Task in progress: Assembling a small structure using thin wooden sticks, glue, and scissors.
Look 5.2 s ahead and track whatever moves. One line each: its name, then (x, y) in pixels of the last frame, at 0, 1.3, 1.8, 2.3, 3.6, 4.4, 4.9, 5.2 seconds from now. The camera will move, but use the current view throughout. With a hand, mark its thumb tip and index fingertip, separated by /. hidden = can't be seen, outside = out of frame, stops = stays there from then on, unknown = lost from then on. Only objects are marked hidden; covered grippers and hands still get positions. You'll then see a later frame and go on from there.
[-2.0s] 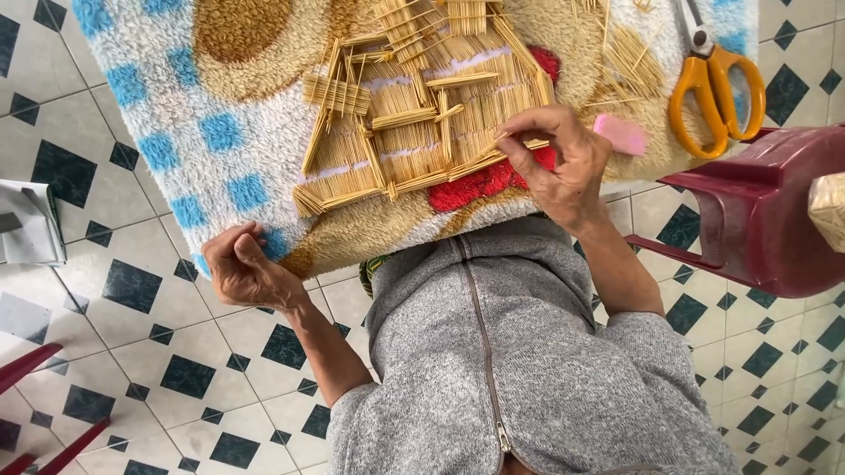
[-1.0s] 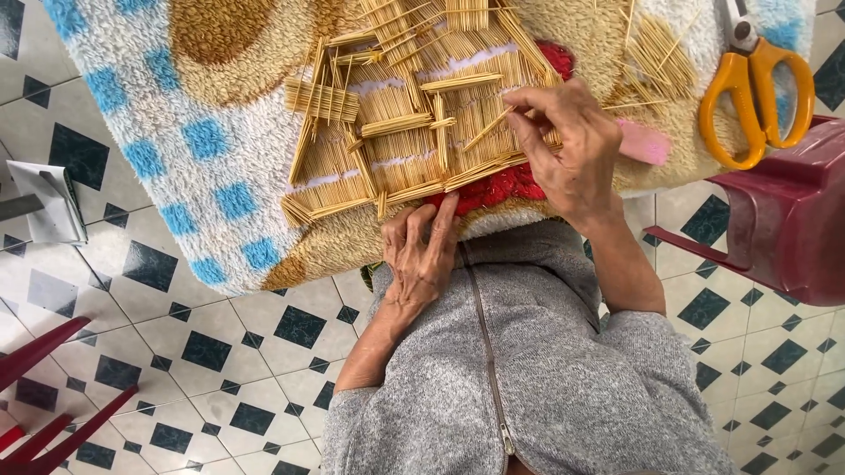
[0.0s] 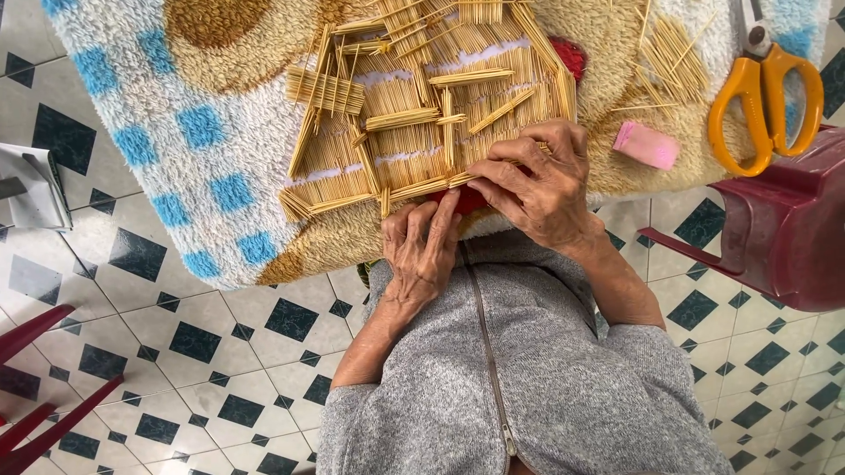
small strip of bundled wooden sticks: (502, 111) (502, 111) (502, 111) (497, 118) (439, 157) stops
left hand: (455, 216)/(454, 193) (455, 211)/(454, 191) (454, 211)/(456, 190) (456, 216)/(452, 196) (457, 216)/(455, 201) (414, 284)/(409, 278) (251, 262)/(239, 227) (260, 257)/(250, 219)
right hand: (470, 175)/(475, 169) (488, 171)/(495, 154) (469, 173)/(477, 165) (503, 113)/(510, 93) (452, 161)/(457, 156) (799, 145)/(787, 146) (780, 10)/(768, 13) (764, 3)/(770, 2)

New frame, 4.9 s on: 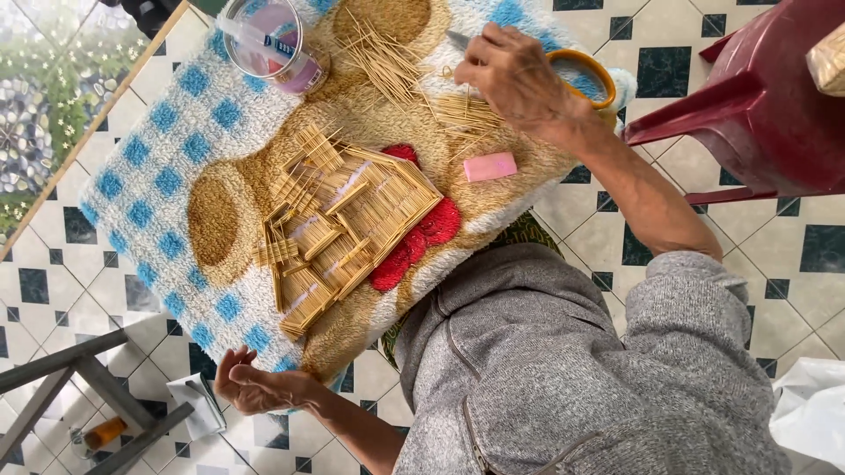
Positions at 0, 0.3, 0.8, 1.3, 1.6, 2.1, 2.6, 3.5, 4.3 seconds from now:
left hand: (231, 374)/(231, 358) (232, 369)/(236, 350) (224, 372)/(231, 351) (226, 368)/(233, 351) (226, 366)/(234, 351) (221, 366)/(231, 350) (228, 361)/(234, 350) (231, 356)/(236, 347) (230, 354)/(234, 348)
right hand: (467, 68)/(464, 73) (451, 74)/(455, 70) (460, 101)/(459, 98) (423, 83)/(435, 90) (432, 86)/(443, 90) (450, 123)/(460, 125) (463, 129)/(480, 129) (455, 120)/(465, 104) (433, 80)/(438, 78)

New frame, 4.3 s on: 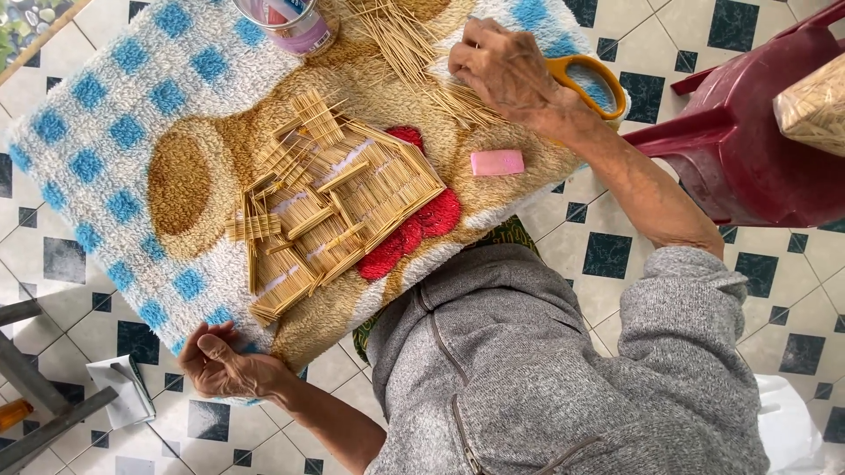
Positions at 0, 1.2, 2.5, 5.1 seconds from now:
left hand: (198, 338)/(202, 332) (202, 347)/(209, 347) (198, 355)/(211, 347) (189, 365)/(195, 353)
right hand: (452, 66)/(458, 64) (451, 58)/(456, 68) (480, 109)/(483, 109) unknown

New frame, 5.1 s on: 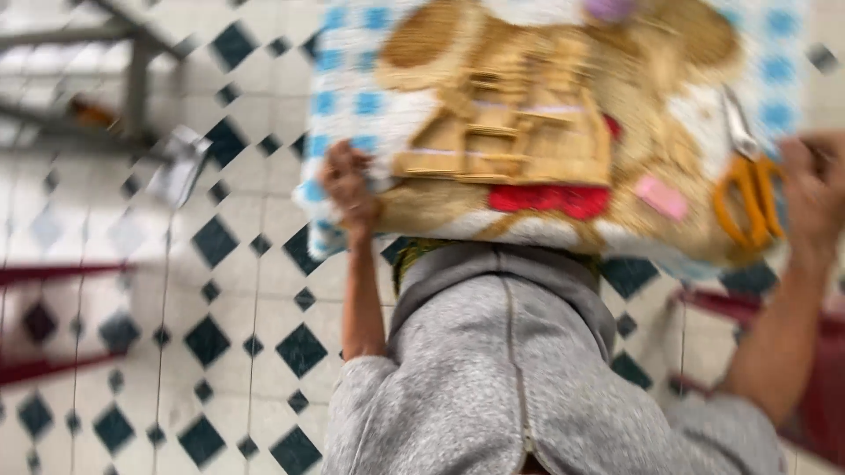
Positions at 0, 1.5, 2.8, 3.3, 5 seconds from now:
left hand: (341, 151)/(351, 148) (369, 137)/(371, 136) (381, 119)/(381, 125) (377, 122)/(377, 126) (375, 120)/(374, 126)

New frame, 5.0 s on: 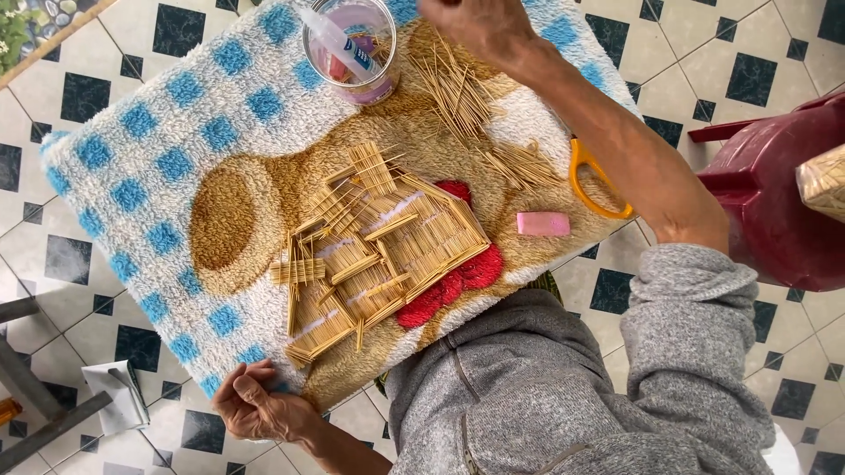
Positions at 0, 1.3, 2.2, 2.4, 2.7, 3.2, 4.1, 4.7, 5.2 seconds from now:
left hand: (236, 377)/(241, 370) (232, 376)/(240, 370) (221, 380)/(231, 373) (232, 397)/(247, 384) (276, 422)/(237, 397) (343, 372)/(238, 388) (347, 389)/(233, 377) (243, 420)/(259, 410) (243, 429)/(264, 419)
right hand: (438, 23)/(439, 35) (469, 46)/(459, 56) unknown

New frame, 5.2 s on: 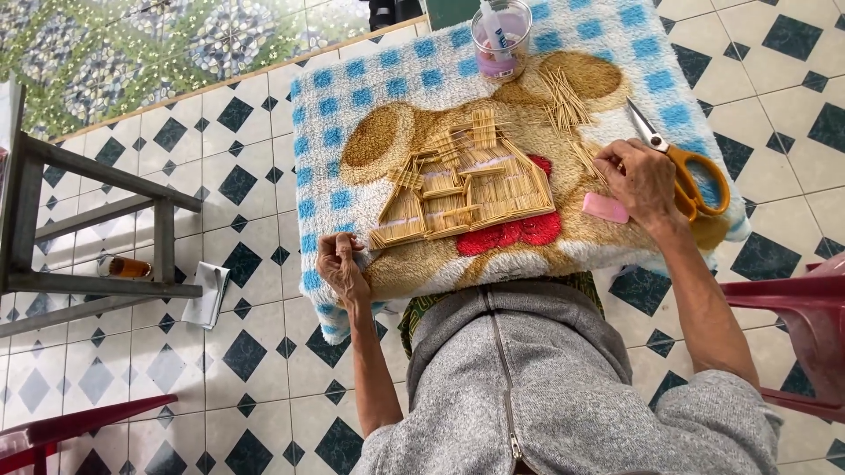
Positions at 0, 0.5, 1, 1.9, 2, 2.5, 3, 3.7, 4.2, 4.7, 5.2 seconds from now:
left hand: (337, 233)/(350, 238) (338, 233)/(348, 240) (331, 272)/(338, 283) (462, 293)/(461, 289) (471, 293)/(468, 289) (483, 284)/(483, 286) (500, 281)/(495, 281) (505, 276)/(502, 279) (523, 240)/(530, 240) (548, 212)/(556, 207) (545, 225)/(541, 222)
right hand: (596, 158)/(602, 160) (595, 157)/(603, 159) (609, 144)/(611, 150) (610, 125)/(616, 130) (607, 130)/(617, 133) (599, 141)/(607, 139) (588, 91)/(592, 95) (584, 92)/(591, 92) unknown

